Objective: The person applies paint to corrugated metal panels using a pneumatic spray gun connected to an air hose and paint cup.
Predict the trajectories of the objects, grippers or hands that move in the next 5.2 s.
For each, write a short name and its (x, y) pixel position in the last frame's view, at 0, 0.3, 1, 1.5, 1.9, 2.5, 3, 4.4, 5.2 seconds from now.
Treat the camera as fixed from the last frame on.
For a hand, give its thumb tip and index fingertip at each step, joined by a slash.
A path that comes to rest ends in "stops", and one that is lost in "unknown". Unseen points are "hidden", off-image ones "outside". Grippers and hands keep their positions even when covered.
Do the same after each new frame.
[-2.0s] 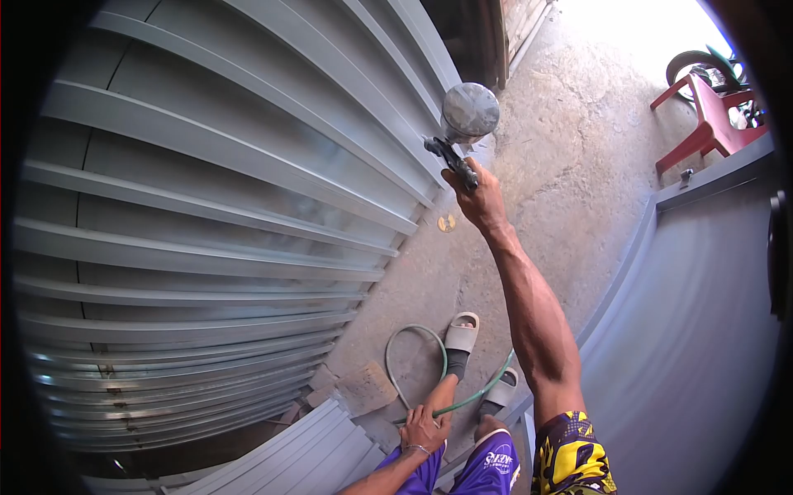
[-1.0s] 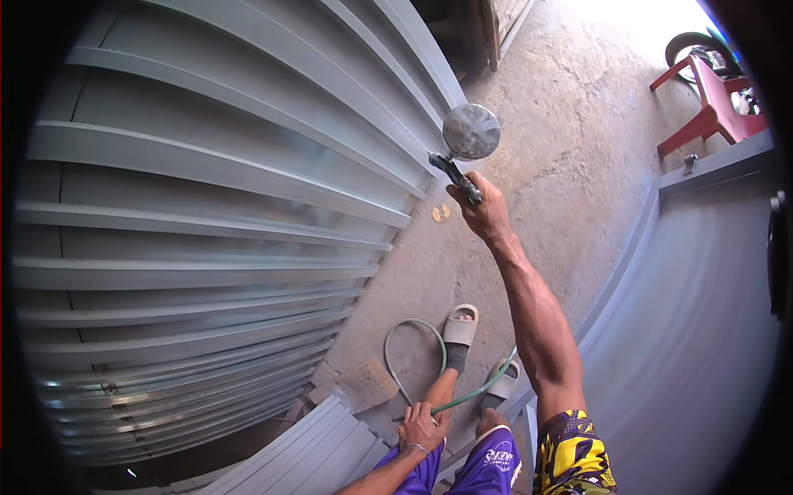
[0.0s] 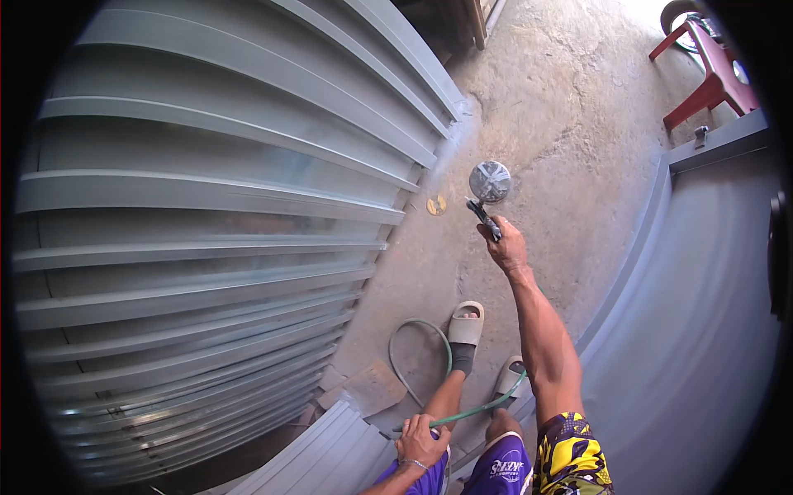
spray gun with metal paint cup: (484, 196) (468, 197) (406, 155) (349, 113) (358, 132) (414, 161) (447, 184) (466, 191) (448, 186)
right hand: (478, 226)/(489, 223) (463, 228)/(476, 225) (403, 208)/(424, 198) (339, 197)/(369, 174) (355, 199)/(380, 185) (411, 203)/(429, 199) (445, 216)/(462, 216) (460, 215)/(470, 215) (445, 213)/(455, 208)

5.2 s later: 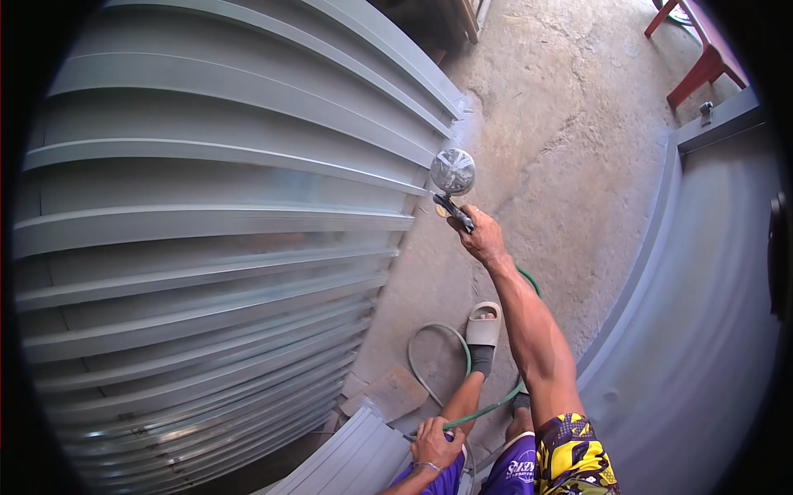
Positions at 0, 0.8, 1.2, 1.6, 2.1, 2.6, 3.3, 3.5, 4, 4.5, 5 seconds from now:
spray gun with metal paint cup: (450, 191) (403, 167) (348, 149) (275, 130) (353, 154) (412, 181) (452, 202) (458, 212) (475, 202) (479, 194) (489, 151)
green air hose: (455, 423) (457, 426) (458, 426) (457, 425) (458, 427) (456, 429) (453, 429) (455, 432) (454, 428) (453, 394) (484, 351)
left hand: (459, 430)/(446, 424) (459, 434)/(447, 429) (462, 433)/(447, 429) (457, 434)/(447, 427) (459, 436)/(447, 428) (460, 436)/(447, 431) (457, 435)/(446, 430) (458, 436)/(448, 432) (456, 432)/(445, 427) (447, 398)/(435, 393) (479, 359)/(461, 358)
right hand: (449, 219)/(459, 213) (411, 209)/(427, 205) (358, 203)/(380, 195) (285, 207)/(312, 186) (363, 206)/(384, 197) (417, 215)/(434, 212) (453, 228)/(463, 221) (460, 242)/(469, 235) (473, 233)/(480, 225) (484, 226)/(490, 211) (511, 168)/(503, 153)

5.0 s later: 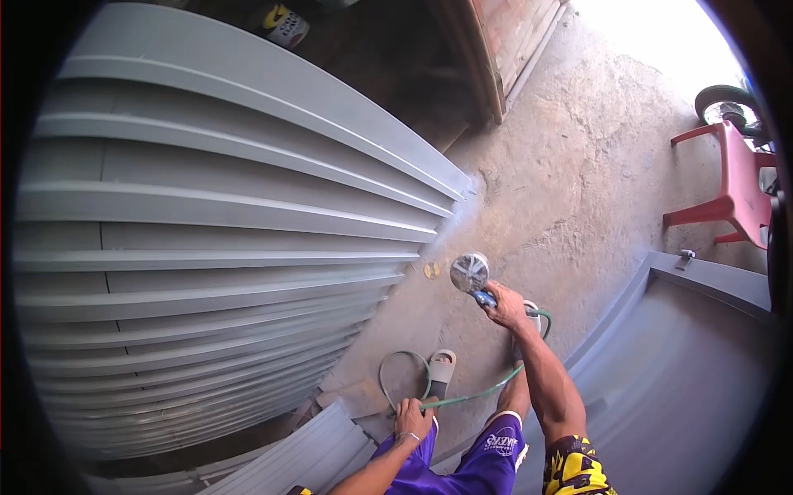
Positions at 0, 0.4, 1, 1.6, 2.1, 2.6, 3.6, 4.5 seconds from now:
spray gun with metal paint cup: (472, 285) (459, 261) (437, 266) (447, 257) (445, 268) (438, 278) (459, 240) (499, 218)
green air hose: (434, 405) (448, 396) (426, 400) (425, 401) (430, 401) stops
left hand: (430, 409)/(419, 405) (447, 401)/(435, 399) (427, 402)/(417, 400) (425, 405)/(416, 403) (430, 405)/(421, 402) stops
right hand: (483, 302)/(482, 288) (467, 278)/(470, 272) (439, 281)/(449, 279) (443, 278)/(451, 274) (445, 285)/(455, 285) (439, 294)/(446, 290) (455, 259)/(464, 258) (486, 234)/(495, 238)

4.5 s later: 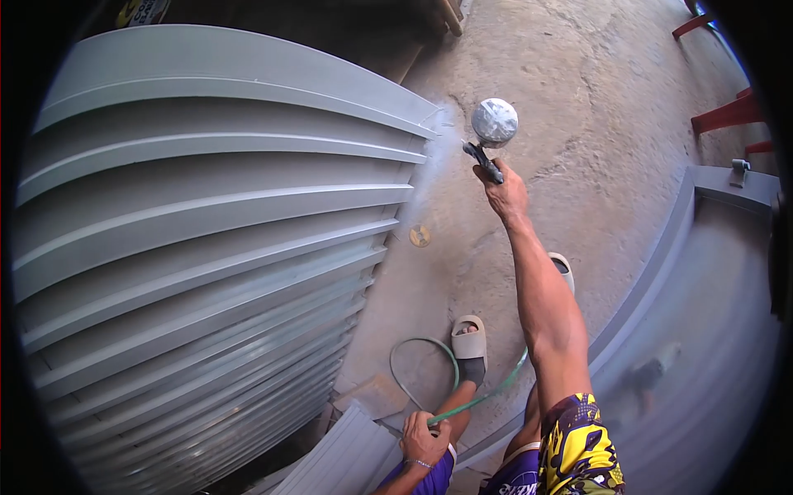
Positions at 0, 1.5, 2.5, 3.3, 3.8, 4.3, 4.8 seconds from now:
spray gun with metal paint cup: (489, 141) (449, 194) (429, 246) (408, 267) (409, 268) (425, 262) (414, 245)
green air hose: (442, 417) (435, 426) (425, 432) (418, 433) (415, 432) (422, 433) (431, 431)
left hand: (445, 422)/(431, 420) (438, 431)/(425, 429) (427, 436)/(417, 432) (421, 436)/(411, 434) (419, 436)/(409, 433) (424, 436)/(414, 435) (432, 435)/(422, 433)
right hand: (475, 167)/(490, 171) (441, 223)/(455, 219) (421, 267)/(437, 264) (419, 281)/(419, 271) (416, 279)/(418, 270) (418, 283)/(428, 271) (417, 269)/(432, 261)

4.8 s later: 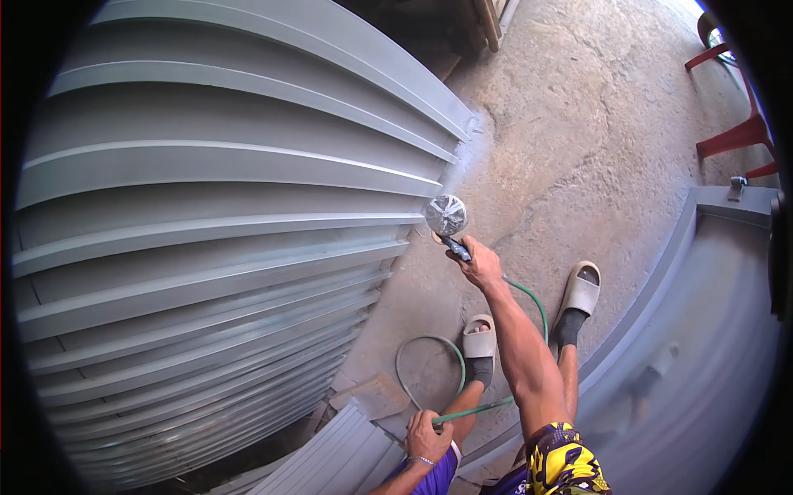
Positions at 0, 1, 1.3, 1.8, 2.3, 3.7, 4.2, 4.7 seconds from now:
spray gun with metal paint cup: (446, 230) (445, 261) (443, 280) (448, 288) (428, 277) (426, 263) (423, 257) (430, 248)
green air hose: (446, 418) (433, 431) (437, 443) (427, 459) (408, 454) (411, 458) (413, 455) (407, 452)
left hand: (447, 422)/(436, 420) (436, 434)/(426, 431) (440, 445)/(430, 442) (425, 466)/(413, 459) (409, 459)/(399, 453) (412, 462)/(402, 458) (413, 460)/(403, 455) (409, 455)/(398, 451)
right hand: (448, 252)/(461, 247) (438, 281)/(451, 274) (433, 293)/(446, 283) (437, 305)/(450, 299) (415, 291)/(427, 282) (417, 288)/(431, 287) (417, 283)/(426, 275) (426, 275)/(439, 272)

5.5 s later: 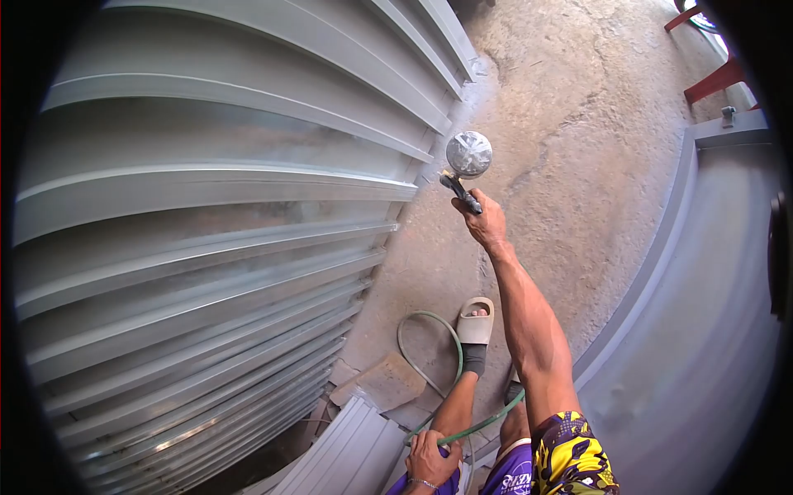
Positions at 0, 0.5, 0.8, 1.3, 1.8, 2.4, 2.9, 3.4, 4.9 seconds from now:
spray gun with metal paint cup: (463, 172) (458, 187) (455, 201) (455, 212) (450, 231) (456, 223) (444, 242) (457, 222) (446, 251)
green air hose: (451, 438) (455, 441) (457, 444) (453, 446) (458, 447) stops
left hand: (455, 443)/(441, 439) (458, 446)/(444, 441) (459, 448)/(446, 443) (460, 450)/(446, 447) (463, 450)/(448, 450) (464, 453)/(449, 452) stops
right hand: (452, 201)/(467, 202) (455, 216)/(472, 217) (453, 230)/(470, 230) (449, 238)/(462, 236) (442, 253)/(455, 251) (445, 246)/(458, 242) (435, 264)/(448, 257) (442, 244)/(454, 235) (439, 269)/(449, 259)

